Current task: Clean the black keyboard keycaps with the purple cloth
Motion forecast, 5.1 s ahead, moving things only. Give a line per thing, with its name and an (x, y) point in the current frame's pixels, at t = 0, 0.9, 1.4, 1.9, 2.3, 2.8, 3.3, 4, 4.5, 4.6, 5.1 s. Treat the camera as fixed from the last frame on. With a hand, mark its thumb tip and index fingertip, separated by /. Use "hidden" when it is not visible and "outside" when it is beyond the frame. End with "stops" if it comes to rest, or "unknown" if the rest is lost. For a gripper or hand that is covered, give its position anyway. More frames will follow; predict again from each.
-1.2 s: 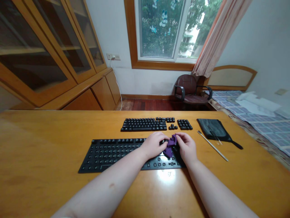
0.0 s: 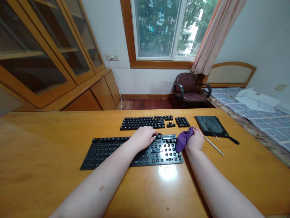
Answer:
black keycap: (159, 136) (164, 140) (164, 140) (166, 141) (164, 139) stops
left hand: (155, 138)/(157, 136) (167, 143)/(167, 140) (167, 144)/(165, 140) (167, 145)/(169, 142) (166, 141)/(168, 139) (166, 141)/(167, 139) (166, 143)/(167, 140) (165, 140)/(166, 137) (166, 143)/(167, 141) stops
right hand: (194, 130)/(191, 128) (189, 129)/(186, 127) stops

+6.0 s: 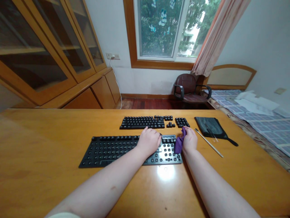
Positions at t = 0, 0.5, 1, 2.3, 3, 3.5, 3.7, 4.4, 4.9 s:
purple cloth: (179, 144) (177, 146) hidden (181, 147) (179, 142) (179, 139) (178, 138) (164, 136) (162, 136)
black keycap: hidden hidden hidden (170, 115) (161, 132) (161, 133) (161, 134) (162, 136) (164, 134)
left hand: (161, 137)/(159, 139) (159, 140)/(161, 135) (160, 136)/(158, 136) (156, 132)/(157, 134) (161, 135)/(163, 130) (161, 136)/(163, 132) (162, 136)/(164, 132) (164, 138)/(165, 134) (162, 136)/(163, 132)
right hand: (186, 129)/(183, 127) (177, 128)/(176, 127) unknown

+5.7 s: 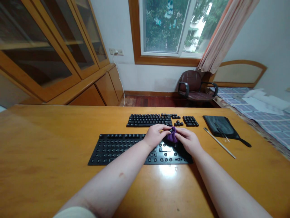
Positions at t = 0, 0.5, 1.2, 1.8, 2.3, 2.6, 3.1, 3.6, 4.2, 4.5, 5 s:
left hand: (170, 132)/(172, 129) (171, 134)/(173, 131) (171, 133)/(174, 129) (171, 134)/(173, 130) (171, 133)/(174, 130) (170, 133)/(173, 131) (170, 133)/(173, 131) (171, 134)/(172, 131) (171, 137)/(174, 134) (172, 136)/(173, 133) (169, 135)/(171, 131)
right hand: (175, 134)/(172, 129) (175, 134)/(173, 133) (176, 133)/(174, 130) (175, 134)/(173, 130) (176, 133)/(173, 129) (174, 135)/(173, 133) (175, 134)/(173, 133) (175, 133)/(171, 129) (173, 135)/(171, 133) (178, 131)/(175, 130) (179, 129)/(177, 129)

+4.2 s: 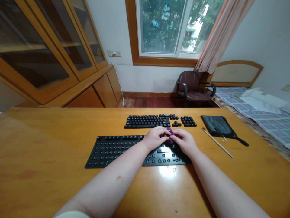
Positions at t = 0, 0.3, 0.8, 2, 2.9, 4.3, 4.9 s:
black keycap: (168, 133) (167, 133) (166, 133) hidden hidden hidden (166, 141)
left hand: (169, 137)/(172, 135) (170, 137)/(171, 134) (167, 136)/(169, 132) (164, 138)/(168, 137) (165, 142)/(169, 141) stops
right hand: (171, 136)/(169, 134) (175, 132)/(173, 131) (177, 130)/(175, 129) stops

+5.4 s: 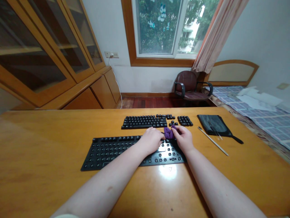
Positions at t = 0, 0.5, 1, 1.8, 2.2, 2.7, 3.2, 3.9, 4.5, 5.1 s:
purple cloth: (169, 133) (169, 133) (169, 133) (171, 134) (167, 135) (169, 133) (175, 133) (182, 133) hidden hidden
left hand: (163, 141)/(165, 140) (162, 142)/(163, 143) (163, 143)/(163, 145) (161, 132)/(158, 135) (159, 131)/(157, 134) stops
right hand: (173, 129)/(171, 128) (172, 129)/(171, 128) (172, 129)/(171, 128) (175, 129)/(173, 129) (170, 131)/(169, 132) (171, 129)/(170, 131) (171, 130)/(170, 130) (176, 129)/(181, 138) (176, 117)/(176, 116) (171, 115)/(171, 115)

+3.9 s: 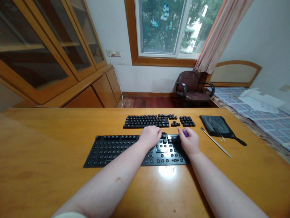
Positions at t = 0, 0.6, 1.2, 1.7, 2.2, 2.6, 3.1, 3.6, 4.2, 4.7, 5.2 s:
purple cloth: (185, 133) hidden hidden hidden (173, 113) (170, 127) (170, 127) (164, 130) (165, 131) (167, 135) (166, 136)
black keycap: hidden hidden hidden (172, 113) (169, 114) (163, 126) stops
left hand: (161, 131)/(159, 134) (161, 131)/(159, 134) (161, 131)/(159, 134) (161, 131)/(159, 134) (160, 130)/(160, 127) (163, 130)/(162, 131) (162, 130)/(162, 130) (161, 130)/(162, 131) (161, 129)/(163, 129) (162, 131)/(164, 133) (161, 130)/(162, 135)
right hand: (179, 129)/(184, 138) (178, 117)/(178, 116) (173, 115)/(173, 115) (172, 113)/(173, 113) (169, 113)/(170, 114) (165, 127)/(165, 126) (172, 125)/(169, 123) (165, 129)/(160, 125) (164, 129)/(162, 127) (164, 129)/(160, 127) (164, 129)/(158, 126)

